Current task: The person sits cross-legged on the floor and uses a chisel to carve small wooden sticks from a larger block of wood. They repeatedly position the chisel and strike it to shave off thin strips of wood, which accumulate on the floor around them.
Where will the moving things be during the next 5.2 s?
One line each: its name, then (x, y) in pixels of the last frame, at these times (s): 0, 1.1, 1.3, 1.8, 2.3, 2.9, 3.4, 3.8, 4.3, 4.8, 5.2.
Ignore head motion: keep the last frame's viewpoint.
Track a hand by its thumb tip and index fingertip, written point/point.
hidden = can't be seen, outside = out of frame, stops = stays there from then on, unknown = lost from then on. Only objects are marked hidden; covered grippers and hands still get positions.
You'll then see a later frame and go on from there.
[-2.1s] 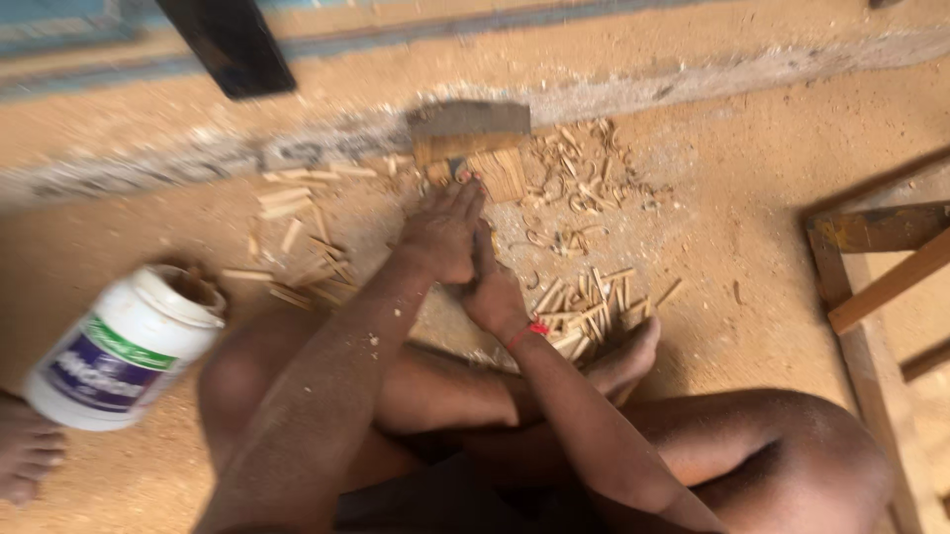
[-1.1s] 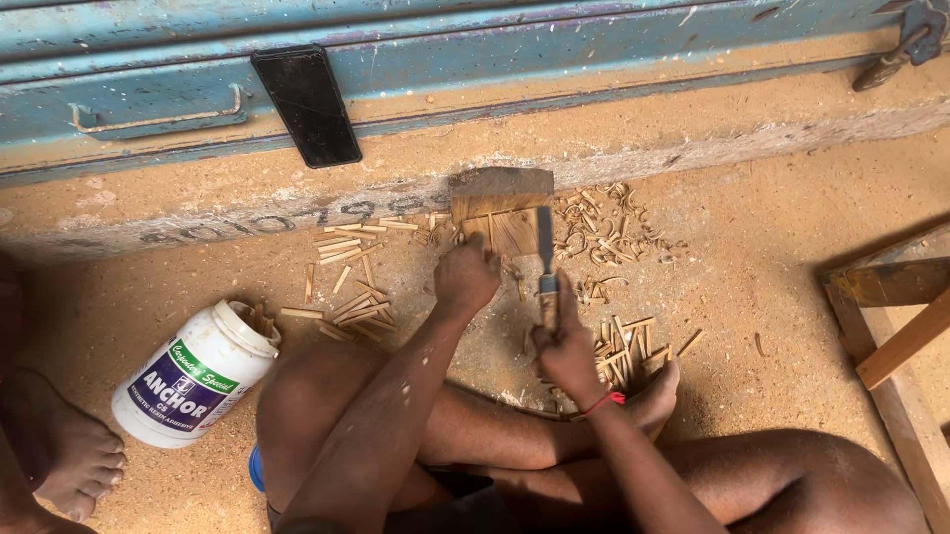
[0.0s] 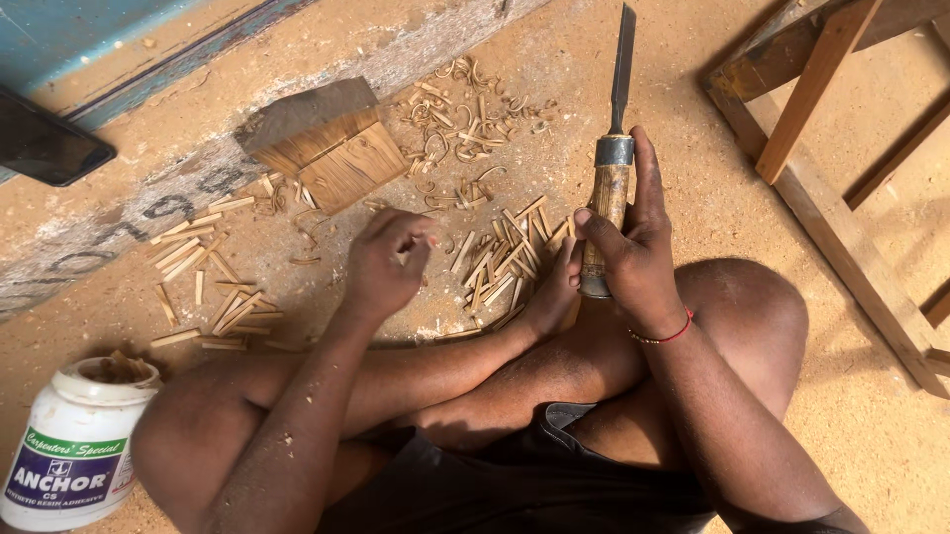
wood-handled chisel: (615, 153) (565, 178) (562, 182) (562, 194) (537, 196) (524, 200) (486, 222) (412, 247) (415, 249) (402, 241) (393, 226)
small wooden stick: hidden hidden hidden hidden (202, 257) (314, 200) (339, 171) (338, 166) stops
left hand: (434, 238)/(434, 221) (146, 284)/(150, 279) (170, 327)/(186, 321) (182, 341)/(177, 326) (214, 265)/(207, 249) (321, 204)/(314, 197) (351, 171)/(343, 175) (359, 165)/(343, 170) (372, 197)/(363, 183) (390, 291)/(383, 213) (380, 270)/(370, 184)
right hand: (580, 222)/(640, 132) (550, 244)/(585, 162) (556, 249)/(564, 203) (561, 262)/(561, 279) (536, 271)/(558, 183) (523, 273)/(543, 180) (493, 283)/(497, 199) (429, 295)/(423, 230) (435, 292)/(420, 229) (420, 296)/(418, 229) (406, 266)/(407, 203)

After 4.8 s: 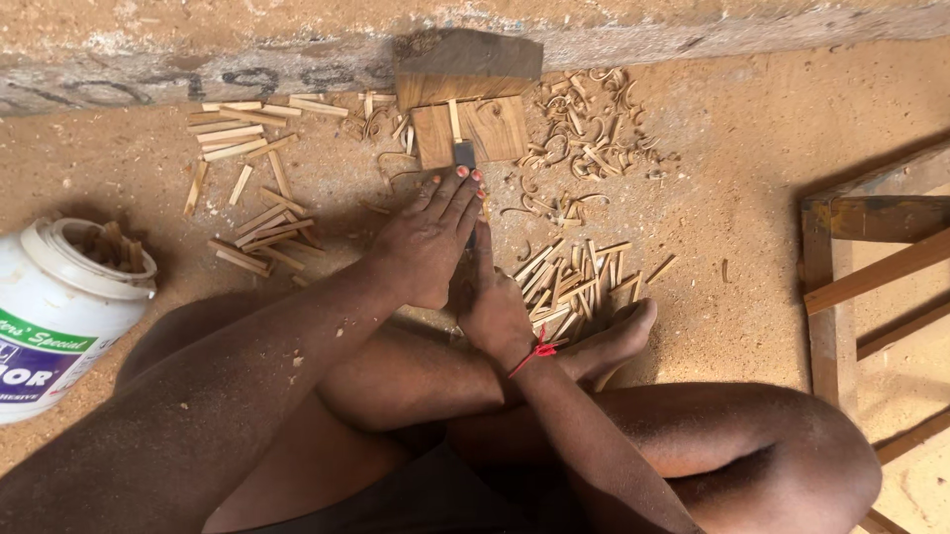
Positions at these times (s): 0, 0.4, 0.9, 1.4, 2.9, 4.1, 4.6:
wood-handled chisel: (473, 225) (467, 204) (458, 193) (581, 170) (473, 214) (675, 229) (741, 245)
small wooden stick: (454, 120) (454, 120) (454, 120) (454, 120) (454, 120) (499, 138) hidden
left hand: (442, 273)/(472, 191) (437, 245)/(469, 152) (429, 243)/(461, 148) (433, 132)/(425, 125) (449, 249)/(473, 157) (486, 161)/(491, 145) (449, 167)/(440, 126)
right hand: (461, 286)/(493, 221) (457, 248)/(487, 185) (436, 247)/(473, 180) (546, 222)/(601, 160) (450, 270)/(488, 194) (637, 292)/(705, 210) (687, 308)/(769, 229)

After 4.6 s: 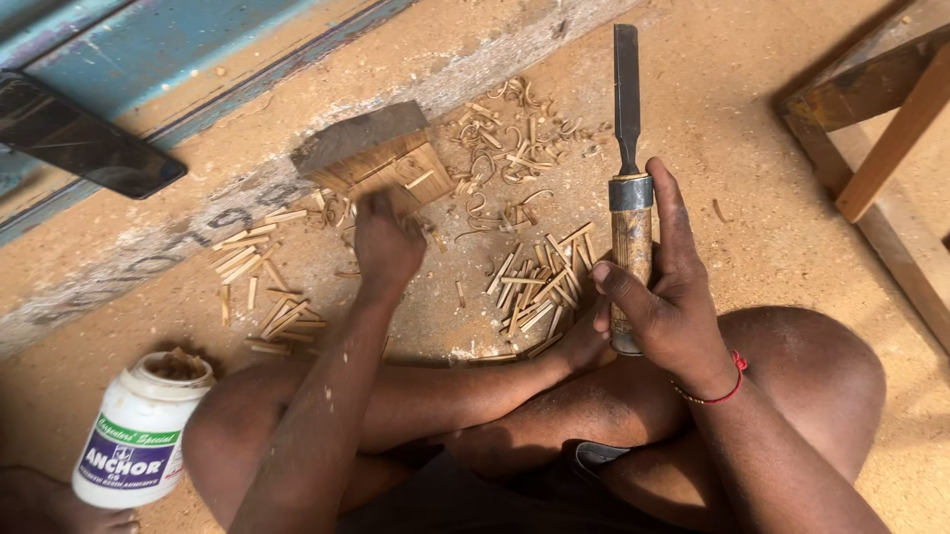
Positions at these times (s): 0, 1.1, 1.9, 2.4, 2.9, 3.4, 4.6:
wood-handled chisel: (629, 193) (578, 228) (558, 237) (550, 237) (568, 208) (561, 196) (539, 246)
small wooden stick: hidden hidden (224, 257) (325, 230) (404, 251) (409, 233) hidden
left hand: (409, 217)/(389, 189) (272, 328)/(247, 305) (235, 277)/(235, 263) (332, 226)/(335, 220) (428, 241)/(422, 240) (436, 236)/(424, 234) (403, 183)/(392, 187)
right hand: (600, 270)/(655, 165) (567, 311)/(594, 198) (551, 316)/(574, 210) (541, 306)/(563, 209) (564, 263)/(587, 200) (548, 220)/(562, 155) (534, 306)/(553, 220)

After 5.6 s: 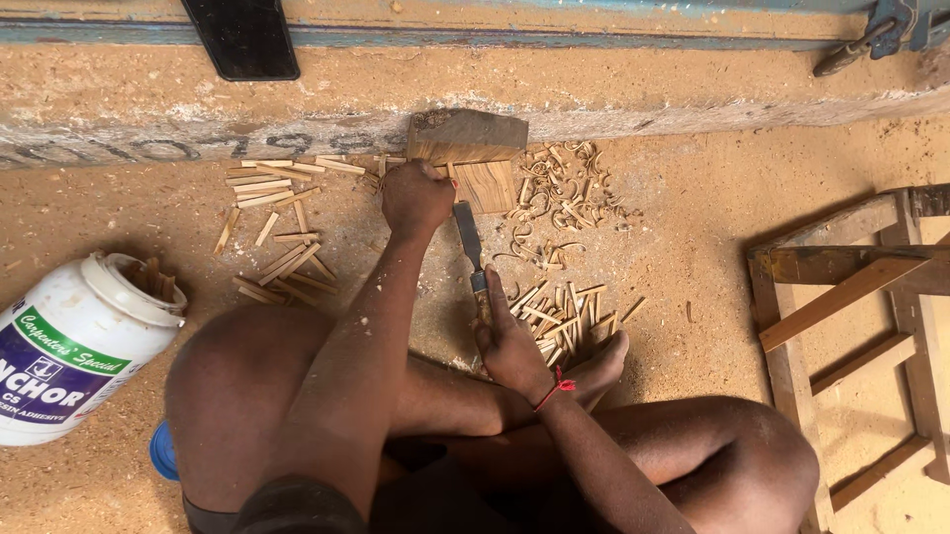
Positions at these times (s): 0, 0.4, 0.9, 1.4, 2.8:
wood-handled chisel: (479, 280) (471, 269) (459, 248) (499, 257) (459, 237)
left hand: (453, 183)/(441, 182) (446, 284)/(467, 231) (434, 283)/(458, 204) (438, 279)/(445, 234) (445, 274)/(457, 194)
right hand: (477, 326)/(495, 264) (470, 319)/(490, 251) (451, 290)/(479, 227) (487, 302)/(517, 245) (446, 297)/(478, 228)

